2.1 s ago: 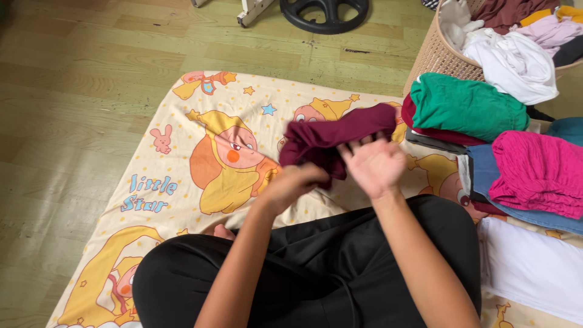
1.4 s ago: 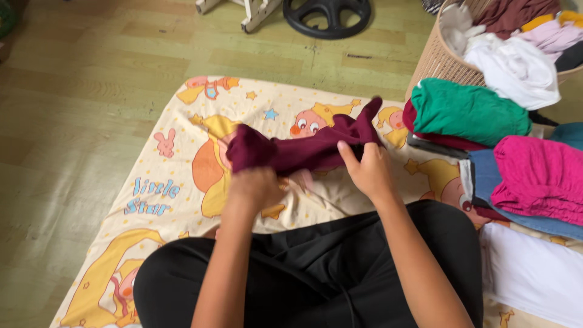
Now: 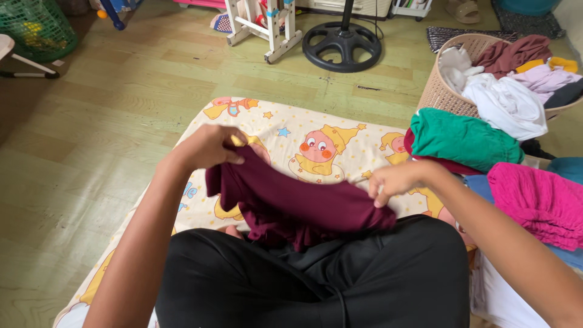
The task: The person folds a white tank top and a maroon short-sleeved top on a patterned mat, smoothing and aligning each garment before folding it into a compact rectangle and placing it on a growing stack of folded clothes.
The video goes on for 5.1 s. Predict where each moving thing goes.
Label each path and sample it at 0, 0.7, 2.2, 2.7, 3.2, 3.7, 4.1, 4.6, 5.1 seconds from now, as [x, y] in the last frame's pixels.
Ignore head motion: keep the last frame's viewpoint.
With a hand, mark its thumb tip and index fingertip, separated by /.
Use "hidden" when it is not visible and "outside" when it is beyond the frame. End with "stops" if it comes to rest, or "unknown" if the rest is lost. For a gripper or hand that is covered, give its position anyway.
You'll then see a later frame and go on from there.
maroon short-sleeved top: [293, 202] [293, 207] [307, 141] [339, 148] [293, 162] [301, 156] [301, 143] [295, 157] [293, 161]
left hand: [242, 162]/[244, 142] [210, 164]/[217, 156] [221, 102]/[224, 87] [293, 127]/[288, 138] [228, 171]/[209, 169] [248, 172]/[238, 180] [218, 146]/[224, 149] [223, 182]/[230, 186] [218, 185]/[211, 180]
right hand: [376, 209]/[376, 207] [362, 207]/[357, 188] [418, 102]/[412, 104] [450, 75]/[462, 65] [303, 143]/[297, 140] [323, 200]/[338, 200] [366, 162]/[366, 159] [365, 200]/[356, 190] [362, 208]/[358, 202]

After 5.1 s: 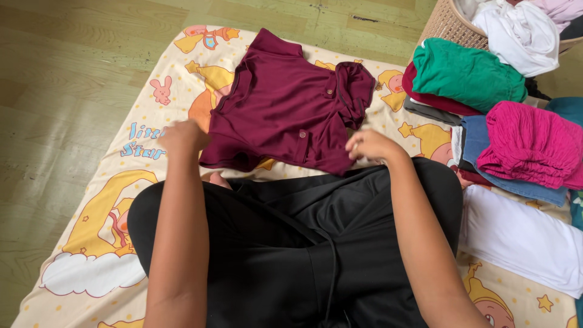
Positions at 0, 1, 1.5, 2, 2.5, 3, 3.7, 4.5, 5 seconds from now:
maroon short-sleeved top: [282, 109] [280, 104] [279, 101] [281, 98] [280, 97] [286, 107] [289, 106] [289, 112] [287, 114]
left hand: [201, 138]/[193, 133] [318, 188]/[326, 170] [299, 124]/[296, 132] [290, 112]/[288, 130] [314, 140]/[306, 141] [329, 174]/[321, 162] [324, 165]/[328, 166] [298, 134]/[289, 110] [294, 130]/[291, 108]
right hand: [356, 157]/[351, 151] [357, 150]/[350, 143] [325, 147]/[326, 146] [309, 158]/[317, 142] [367, 138]/[361, 145] [359, 121]/[368, 123] [365, 111]/[370, 105] [348, 72]/[349, 67] [355, 73]/[365, 60]

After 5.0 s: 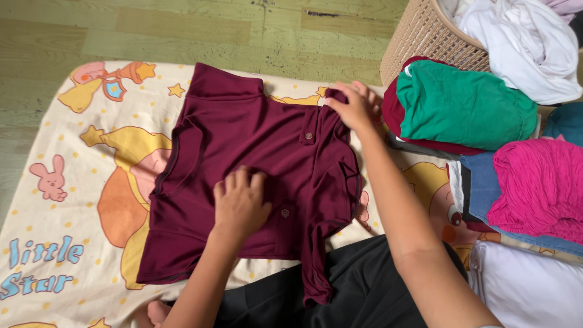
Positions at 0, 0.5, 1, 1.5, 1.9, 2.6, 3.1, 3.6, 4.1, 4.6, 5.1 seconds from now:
maroon short-sleeved top: [255, 164] [259, 168] [256, 185] [256, 196] [258, 179] [258, 182] [260, 194] [260, 187] [261, 181] [256, 182] [262, 185]
left hand: [268, 205]/[259, 175] [327, 267]/[332, 251] [329, 291]/[346, 278] [329, 294]/[340, 284] [329, 286]/[343, 284] [319, 257]/[340, 246] [316, 234]/[301, 212] [314, 226]/[312, 232] [282, 200]/[288, 217] [289, 206]/[298, 217] [324, 260]/[317, 261]
right hand: [330, 100]/[341, 84] [351, 81]/[353, 81] [333, 159]/[333, 141] [319, 199]/[320, 166] [348, 94]/[346, 87] [340, 171]/[337, 152] [326, 243]/[309, 206] [309, 232]/[325, 177] [324, 228]/[321, 182] [354, 210]/[346, 202] [359, 220]/[341, 212]

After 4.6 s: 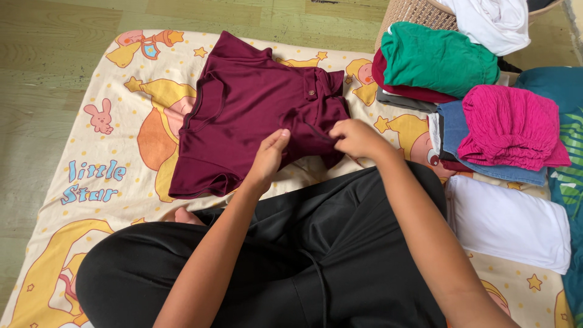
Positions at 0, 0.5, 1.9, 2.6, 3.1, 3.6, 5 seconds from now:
left hand: [286, 132]/[292, 143] [313, 180]/[308, 185] [296, 177]/[300, 173] [305, 188]/[305, 180] [304, 178]/[301, 172] [300, 175]/[297, 165] [270, 153]/[258, 163]
right hand: [340, 145]/[334, 140] [345, 159]/[331, 155] [344, 175]/[350, 168] [320, 155]/[319, 148] [333, 157]/[336, 154] [327, 144]/[325, 140] [332, 100]/[333, 92]

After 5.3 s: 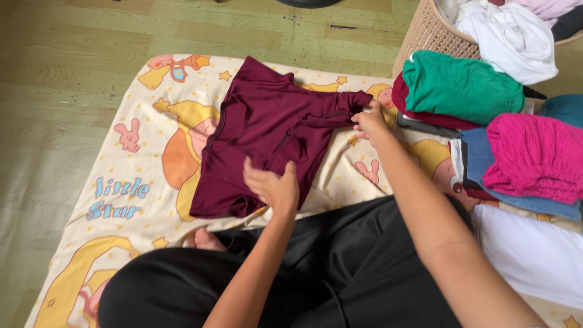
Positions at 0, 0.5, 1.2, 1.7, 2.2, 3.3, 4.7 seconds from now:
maroon short-sleeved top: [271, 137] [267, 139] [254, 142] [257, 144] [253, 140] [271, 144] [272, 141]
left hand: [291, 162]/[248, 157] [301, 180]/[280, 162] [276, 178]/[268, 171] [289, 185]/[272, 165] [287, 189]/[275, 169] [233, 184]/[232, 195] [211, 118]/[229, 125]
right hand: [353, 117]/[367, 104] [342, 97]/[347, 98] [304, 116]/[303, 103] [313, 100]/[318, 96] [298, 106]/[299, 85] [259, 196]/[257, 193] [271, 87]/[272, 74]

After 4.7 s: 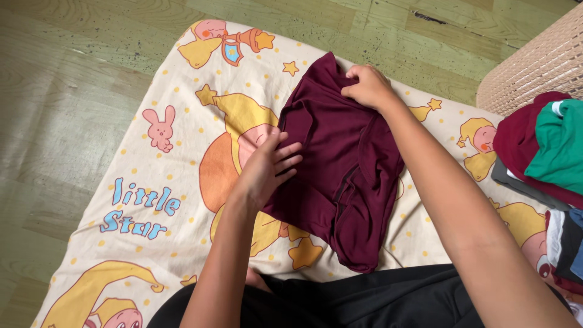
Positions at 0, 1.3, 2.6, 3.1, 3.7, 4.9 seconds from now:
maroon short-sleeved top: [332, 164] [326, 173] [356, 199] [374, 196] [380, 241] [363, 189]
left hand: [275, 131]/[288, 135] [275, 184]/[250, 159] [297, 198]/[315, 164] [326, 252]/[345, 230] [372, 249]/[360, 237] [342, 187]/[337, 163]
right hand: [343, 91]/[348, 74] [308, 104]/[307, 81] [388, 207]/[357, 184] [375, 246]/[352, 224] [411, 238]/[389, 233] [397, 172]/[396, 150]

